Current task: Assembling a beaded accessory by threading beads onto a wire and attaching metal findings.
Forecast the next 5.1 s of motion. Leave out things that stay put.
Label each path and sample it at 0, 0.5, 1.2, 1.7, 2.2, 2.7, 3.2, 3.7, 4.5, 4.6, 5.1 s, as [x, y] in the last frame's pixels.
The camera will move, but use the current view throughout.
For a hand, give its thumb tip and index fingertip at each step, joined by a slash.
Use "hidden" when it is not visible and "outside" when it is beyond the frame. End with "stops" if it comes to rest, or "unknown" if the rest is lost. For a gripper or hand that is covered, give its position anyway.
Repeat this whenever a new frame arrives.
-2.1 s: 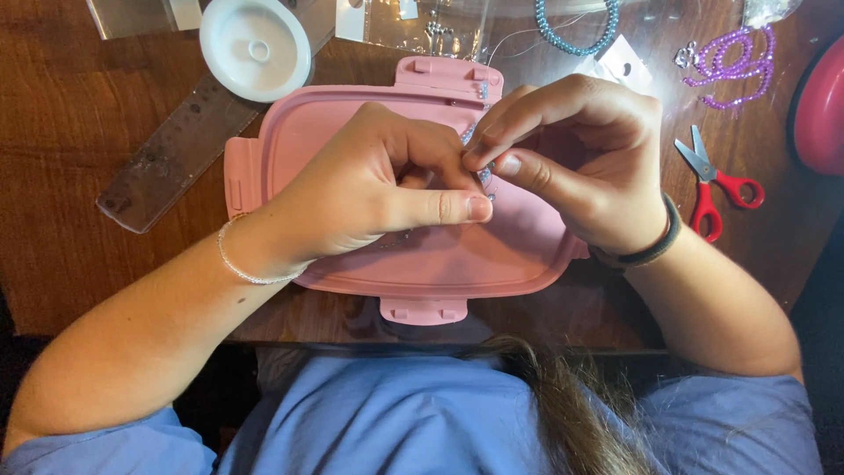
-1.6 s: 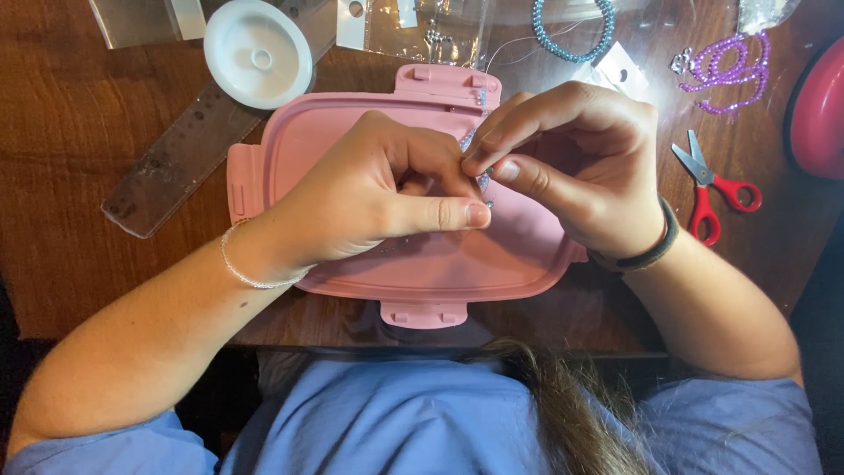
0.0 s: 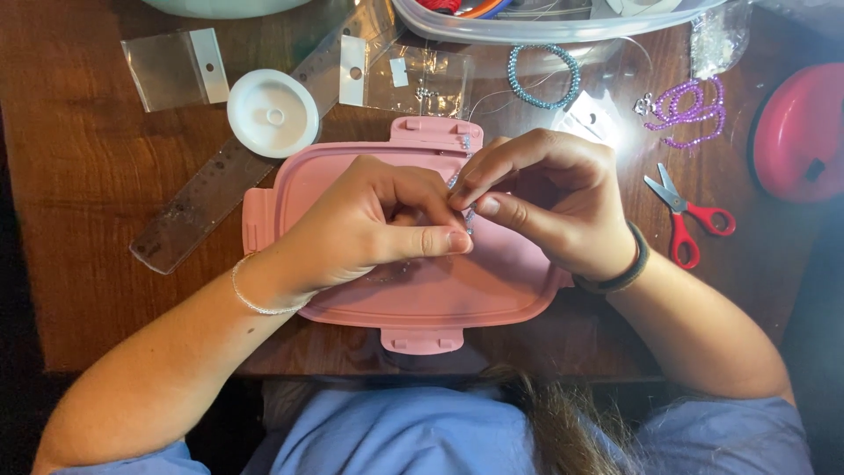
light blue beaded wire strand: [466, 207] [478, 203] [471, 227] [476, 233] [473, 238] [475, 215] [470, 219] [472, 221] [477, 210] [467, 198] [464, 210]
left hand: [468, 241]/[458, 248] [467, 232]/[452, 232] [467, 220]/[462, 219] [469, 219]/[461, 224] [467, 218]/[482, 208] [450, 202]/[455, 196] [442, 189]/[448, 186] [445, 192]/[450, 197] [457, 234]/[457, 237] [454, 227]/[453, 230] [443, 227]/[444, 235]
right hand: [479, 206]/[477, 188] [483, 206]/[472, 176] [470, 200]/[460, 185] [466, 211]/[460, 206] [477, 220]/[471, 221] [508, 150]/[500, 144] [502, 140]/[479, 127] [494, 173]/[486, 167] [498, 177]/[482, 181] [491, 179]/[482, 184] [660, 145]/[673, 157]

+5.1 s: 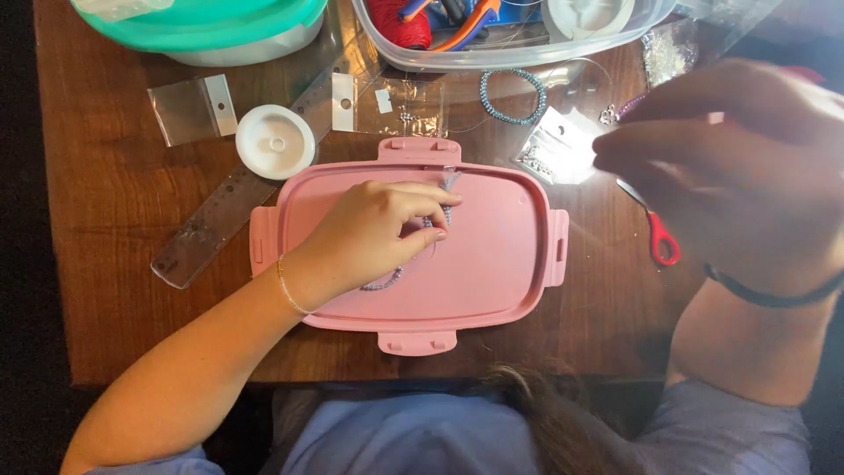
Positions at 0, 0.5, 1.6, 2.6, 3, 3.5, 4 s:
light blue beaded wire strand: [447, 211] [470, 217] [479, 215] [447, 205] stops
left hand: [432, 231]/[433, 239] [456, 234]/[450, 237] [443, 216]/[440, 227] [442, 218]/[429, 231] [445, 232]/[429, 242] stops
right hand: [611, 137]/[624, 147] [745, 153]/[729, 144] [632, 80]/[634, 111] [447, 202]/[446, 195] [450, 211]/[450, 202] stops

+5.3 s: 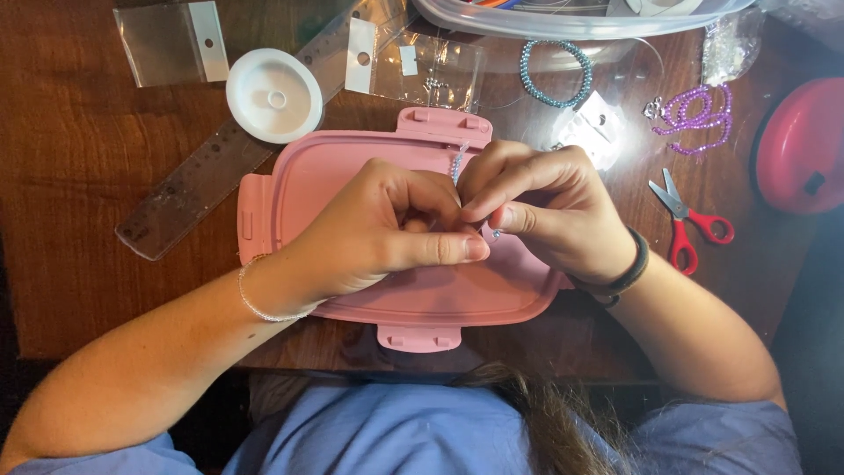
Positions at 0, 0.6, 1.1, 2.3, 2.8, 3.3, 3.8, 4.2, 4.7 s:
light blue beaded wire strand: [464, 195] [465, 194] [467, 195] [459, 183] [460, 181] [489, 214] [488, 215] [483, 214] [491, 212]
left hand: [485, 251]/[457, 255] [483, 252]/[465, 255] [483, 249]/[455, 255] [482, 250]/[457, 254] [482, 247]/[458, 250] [478, 210]/[466, 211] [468, 190]/[450, 194] [449, 173]/[432, 182] [470, 211]/[464, 214]
right hand: [495, 218]/[470, 213] [493, 214]/[470, 210] [495, 220]/[470, 212] [494, 219]/[471, 214] [492, 223]/[465, 206] [515, 181]/[512, 174] [567, 192]/[563, 207] [529, 133]/[520, 146] [558, 156]/[524, 171]

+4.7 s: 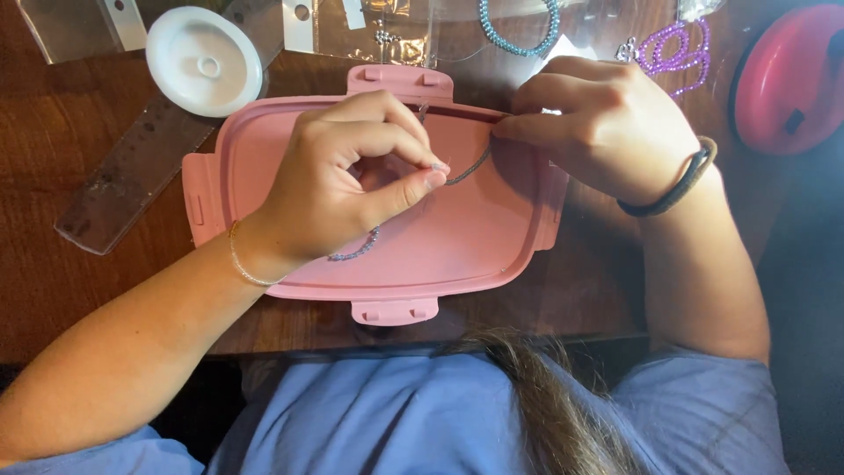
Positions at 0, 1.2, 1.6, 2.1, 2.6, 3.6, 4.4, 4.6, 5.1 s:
light blue beaded wire strand: [466, 172] [453, 148] [448, 136] [449, 138] [452, 140] [451, 135] [458, 144] stops
left hand: [441, 171]/[434, 175] [455, 180]/[446, 194] [456, 193]/[443, 210] [461, 199]/[450, 207] [459, 198]/[447, 210] [456, 171]/[450, 172] [453, 166]/[445, 176] [448, 160]/[437, 175] [448, 153]/[435, 166]
right hand: [535, 105]/[499, 124] [641, 153]/[644, 150] [471, 166]/[459, 164] [473, 168]/[455, 167] [469, 168]/[455, 169] [493, 159]/[470, 153] [462, 190]/[475, 120] [490, 118]/[503, 127] [505, 112]/[509, 109]

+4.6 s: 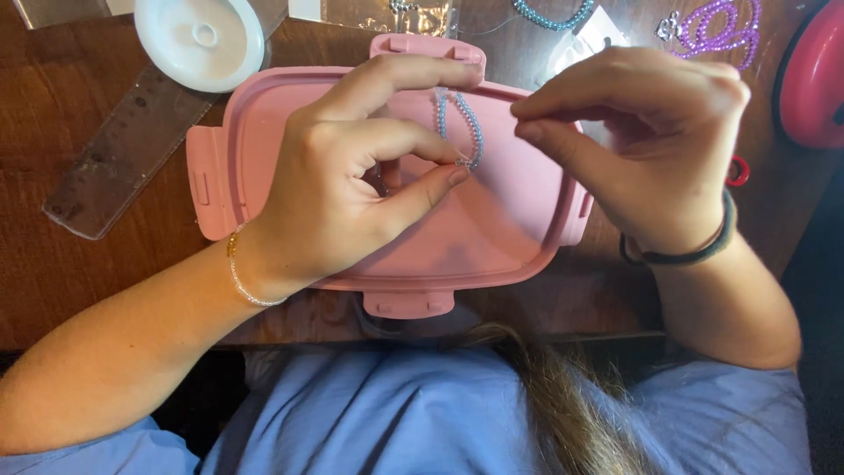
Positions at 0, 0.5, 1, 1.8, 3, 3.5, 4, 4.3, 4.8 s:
light blue beaded wire strand: [473, 135] [475, 131] [475, 130] [475, 137] [455, 83] [453, 94] [454, 96] [463, 109] [462, 111]
left hand: [462, 155]/[449, 172] [464, 149]/[449, 163] [467, 164]/[463, 171] [489, 187]/[484, 187] [446, 123]/[427, 139] [454, 136]/[446, 151] [473, 143]/[442, 157] [469, 129]/[455, 140] [460, 115]/[451, 121]
right hand: [510, 109]/[523, 120] [526, 103]/[530, 99] [466, 170]/[465, 158] [478, 168]/[481, 181] [476, 54]/[485, 63] [489, 60]/[486, 68] [525, 84]/[513, 80] [605, 48]/[579, 49] [590, 19]/[626, 13]

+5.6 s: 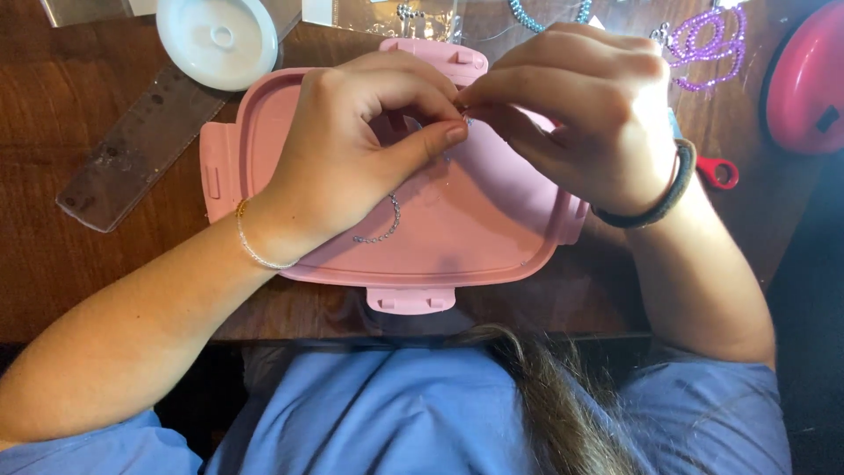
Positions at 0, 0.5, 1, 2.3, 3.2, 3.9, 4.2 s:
left hand: [464, 126]/[456, 130] [461, 117]/[454, 126] [463, 110]/[459, 122] [477, 184]/[466, 172] [476, 184]/[458, 181] [472, 181]/[458, 178] [470, 175]/[460, 167]

